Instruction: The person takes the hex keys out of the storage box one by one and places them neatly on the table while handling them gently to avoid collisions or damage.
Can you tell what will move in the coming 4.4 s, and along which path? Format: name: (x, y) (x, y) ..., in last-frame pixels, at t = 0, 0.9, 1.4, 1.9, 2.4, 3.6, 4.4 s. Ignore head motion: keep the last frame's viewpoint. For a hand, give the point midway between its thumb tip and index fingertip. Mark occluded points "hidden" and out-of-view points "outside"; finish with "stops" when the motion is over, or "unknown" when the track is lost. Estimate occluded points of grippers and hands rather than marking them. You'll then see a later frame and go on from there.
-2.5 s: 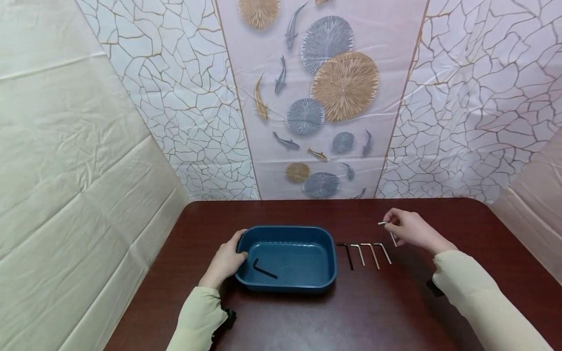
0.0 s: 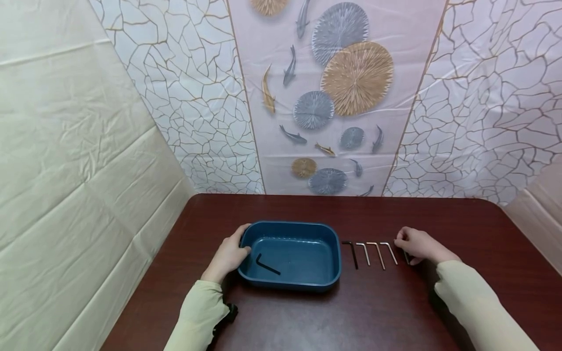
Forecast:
right hand: (401, 242) (400, 241) (404, 238) (392, 230) (367, 223) (285, 239) (270, 254)

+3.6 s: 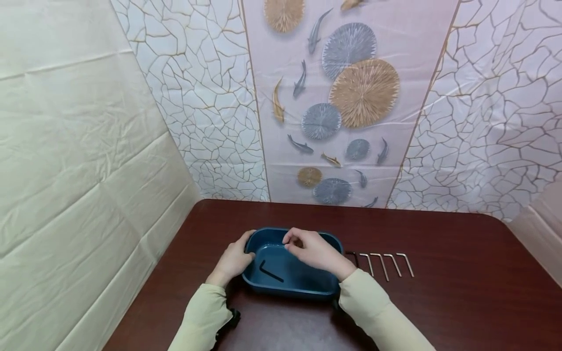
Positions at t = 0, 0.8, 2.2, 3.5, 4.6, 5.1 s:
black hex key: (269, 273) (269, 273) (267, 273) (266, 277) (265, 271) (268, 260)
right hand: (290, 245) (275, 260) (268, 273) (272, 277) (269, 267) (271, 257)

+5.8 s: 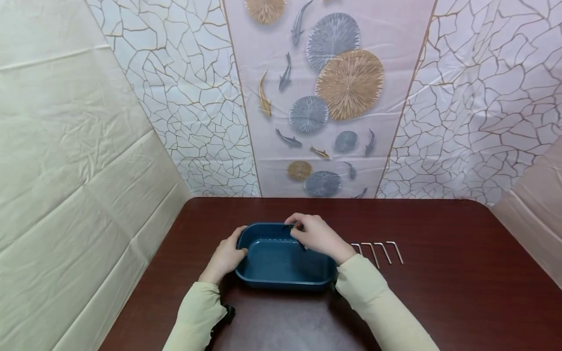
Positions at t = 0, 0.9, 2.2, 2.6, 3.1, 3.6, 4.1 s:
black hex key: (298, 235) (373, 231) (413, 249) stops
right hand: (294, 227) (373, 222) (413, 243) stops

